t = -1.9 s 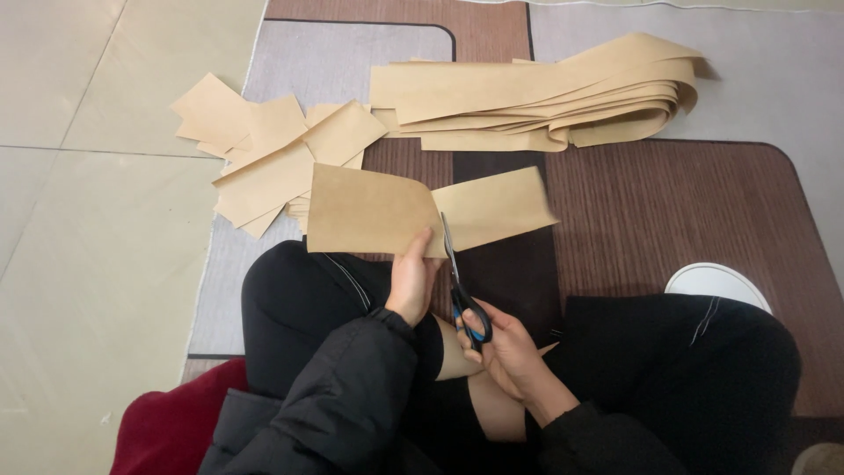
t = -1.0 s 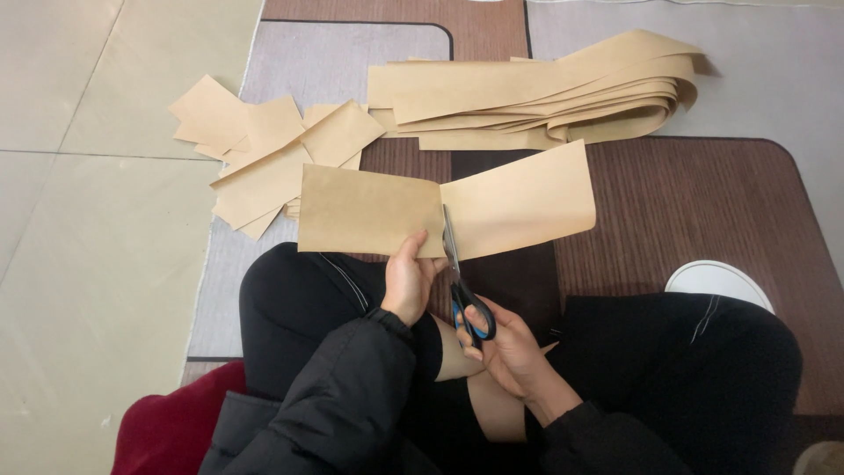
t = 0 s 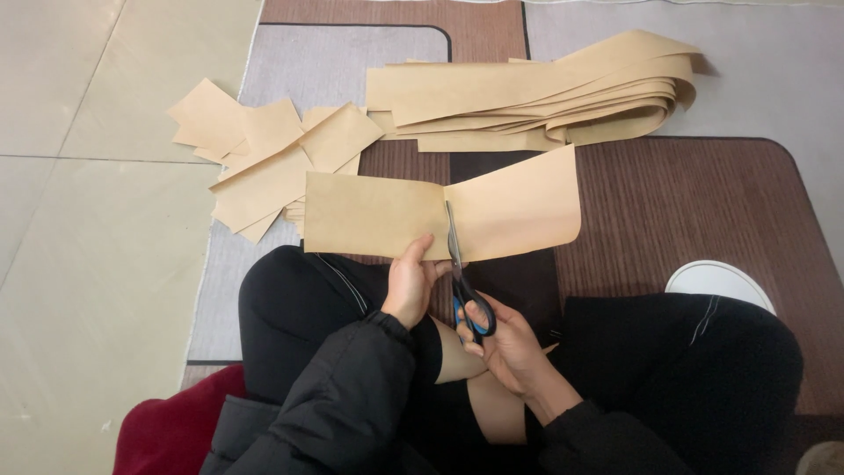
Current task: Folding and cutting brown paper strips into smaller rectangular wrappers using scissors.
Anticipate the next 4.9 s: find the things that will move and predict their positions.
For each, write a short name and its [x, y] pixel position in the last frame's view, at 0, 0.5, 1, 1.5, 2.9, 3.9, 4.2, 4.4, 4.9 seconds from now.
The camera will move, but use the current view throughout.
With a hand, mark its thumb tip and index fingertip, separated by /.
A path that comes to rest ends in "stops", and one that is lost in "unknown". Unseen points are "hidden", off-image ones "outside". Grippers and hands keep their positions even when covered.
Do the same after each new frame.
black and blue scissors: [463, 282] [467, 276] [468, 274] [472, 272] [483, 290] [457, 253] stops
brown paper rectangle: [376, 216] [383, 219] [384, 218] [387, 220] [271, 177] [277, 204] stops
brown paper rectangle: [516, 206] [520, 211] [523, 211] [534, 229] [383, 131] [341, 141] stops
left hand: [425, 239]/[439, 226] [433, 233]/[431, 228] [437, 232]/[433, 230] [438, 239]/[434, 236] [337, 179]/[340, 175] [430, 220]/[442, 214] [439, 226]/[446, 220] [441, 230]/[449, 227] [435, 212]/[448, 213]
right hand: [472, 302]/[461, 309] [472, 295]/[463, 295] [472, 293]/[465, 294] [476, 288]/[470, 292] [484, 325]/[500, 296] [506, 153]/[508, 155] [477, 109]/[473, 90] [470, 112]/[468, 107] [503, 128]/[500, 120]

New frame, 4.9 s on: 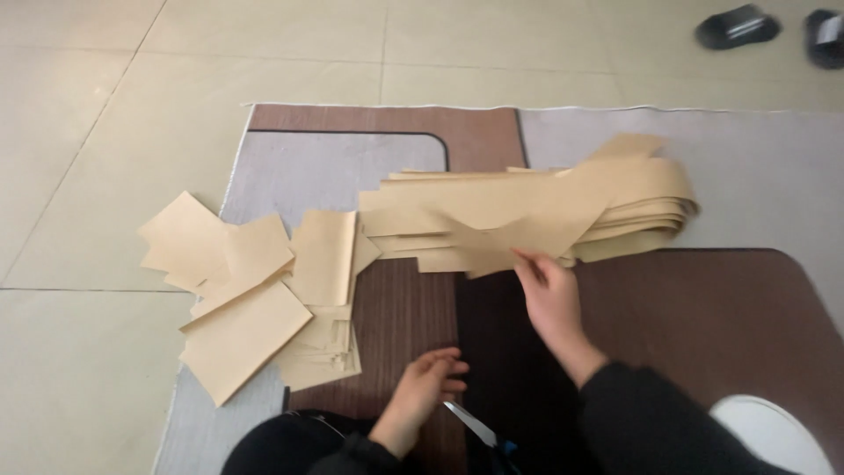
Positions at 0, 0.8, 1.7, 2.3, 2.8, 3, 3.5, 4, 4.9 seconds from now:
long brown paper strip: [547, 222] outside outside outside outside outside outside outside [594, 467]
left hand: [443, 362]/[456, 355] [501, 452]/[491, 426] [470, 461]/[471, 440] outside outside outside outside outside outside
right hand: [520, 269]/[515, 256] outside outside outside outside outside outside outside [773, 389]/[770, 383]

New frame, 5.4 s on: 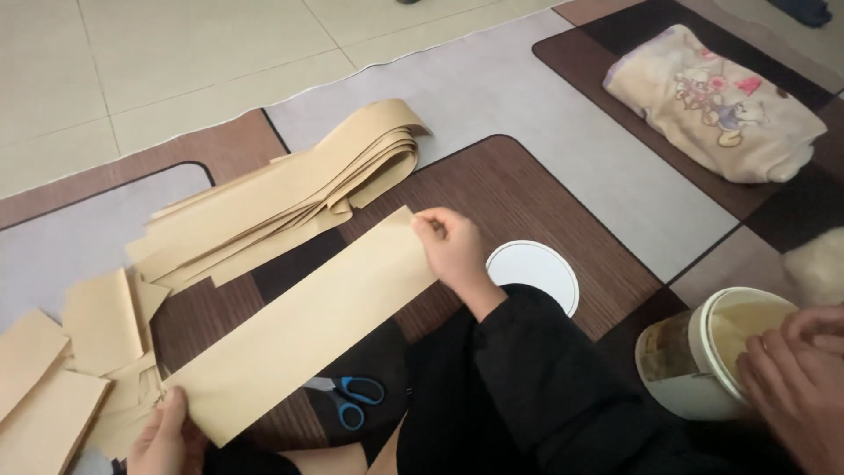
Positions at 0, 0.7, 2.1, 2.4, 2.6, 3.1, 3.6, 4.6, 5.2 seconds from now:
long brown paper strip: [303, 326] [306, 328] [322, 297] [325, 296] [342, 294] [327, 338] [368, 315] [373, 322] [342, 345]
left hand: [169, 396]/[189, 388] [164, 396]/[164, 386] [193, 380]/[210, 378] [197, 379]/[210, 384] [206, 376]/[222, 387] [266, 372]/[263, 365] [293, 382]/[289, 376] [291, 386]/[285, 382] [293, 389]/[268, 357]
right hand: [419, 225]/[417, 222] [417, 231]/[414, 225] [427, 219]/[426, 213] [426, 221]/[426, 214] [424, 222]/[426, 213] [337, 338]/[331, 326] [310, 369]/[307, 363] [312, 361]/[307, 358] [323, 342]/[318, 336]

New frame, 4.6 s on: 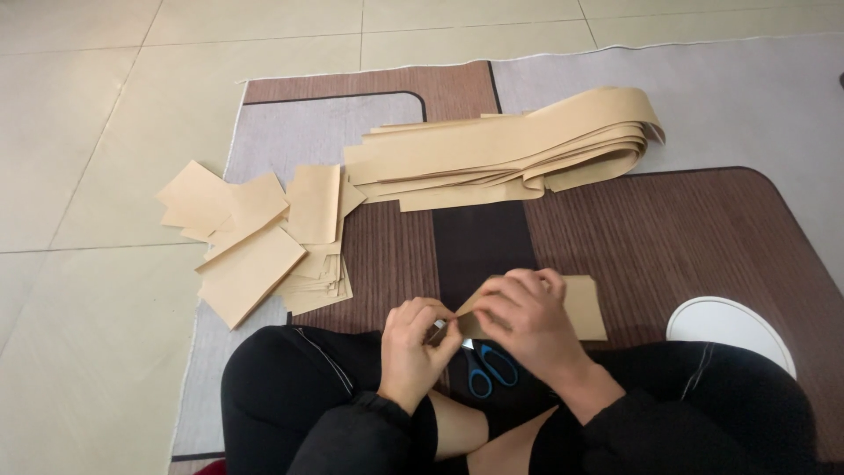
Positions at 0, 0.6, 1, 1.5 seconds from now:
long brown paper strip: [554, 306] [515, 314] [515, 305] [519, 312]
left hand: [454, 328]/[451, 321] [457, 331]/[448, 293] [438, 316]/[440, 309] [444, 321]/[445, 314]
right hand: [478, 314]/[476, 309] [494, 302]/[492, 294] [517, 280]/[517, 274] [499, 294]/[498, 289]

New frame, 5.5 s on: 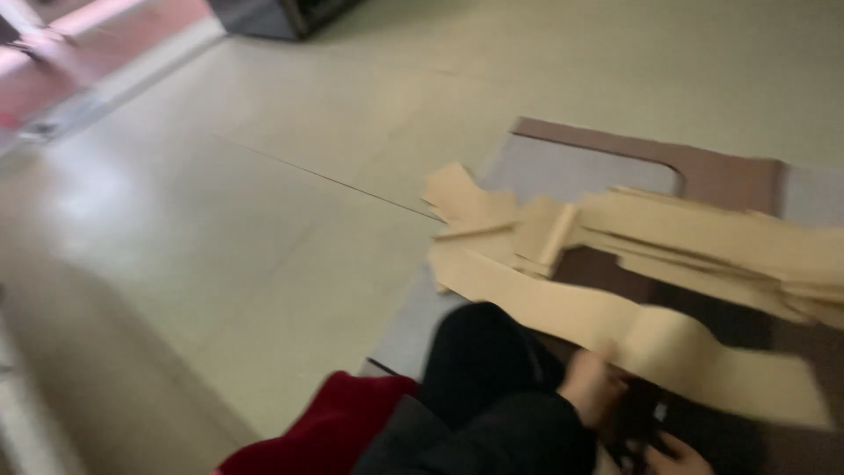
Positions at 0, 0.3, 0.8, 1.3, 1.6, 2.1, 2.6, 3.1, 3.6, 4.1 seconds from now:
black and blue scissors: [651, 433] [629, 435] [628, 412] [650, 406] [653, 401] stops
long brown paper strip: [633, 336] [614, 310] [623, 298] [635, 310] [641, 313] stops
left hand: [605, 343]/[618, 350] [583, 317]/[603, 336] [618, 325]/[621, 330] [623, 337]/[633, 359] [631, 341]/[644, 360] stops
right hand: [636, 444]/[655, 442] [623, 458]/[630, 444] [631, 441]/[625, 416] [658, 428]/[635, 402] [666, 423]/[641, 415] [661, 416]/[654, 427] [659, 414]/[651, 423] [658, 414]/[648, 423] [651, 411]/[641, 414] [645, 416]/[637, 401]

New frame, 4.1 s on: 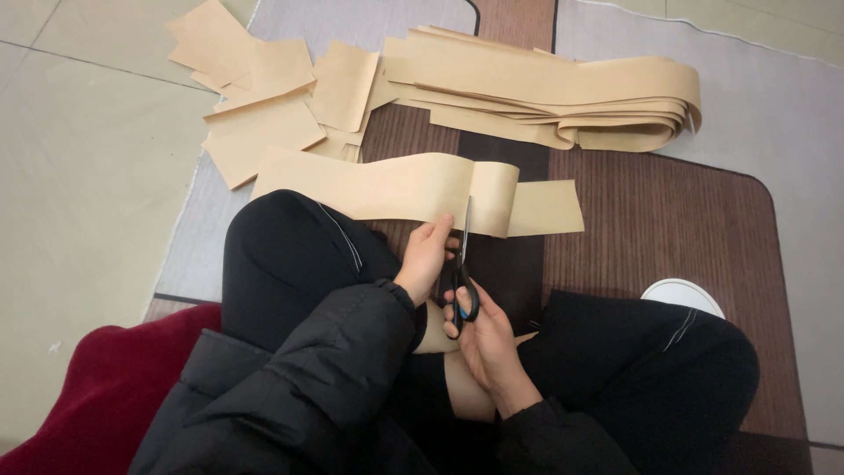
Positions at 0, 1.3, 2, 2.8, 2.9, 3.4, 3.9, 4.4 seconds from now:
long brown paper strip: [458, 191] [453, 190] [451, 191] [440, 191] [438, 191] [446, 192] stops
left hand: [450, 213]/[456, 232] [448, 214]/[455, 230] [444, 215]/[453, 231] [434, 192]/[435, 196] [431, 197]/[435, 201] [441, 205]/[444, 206] stops

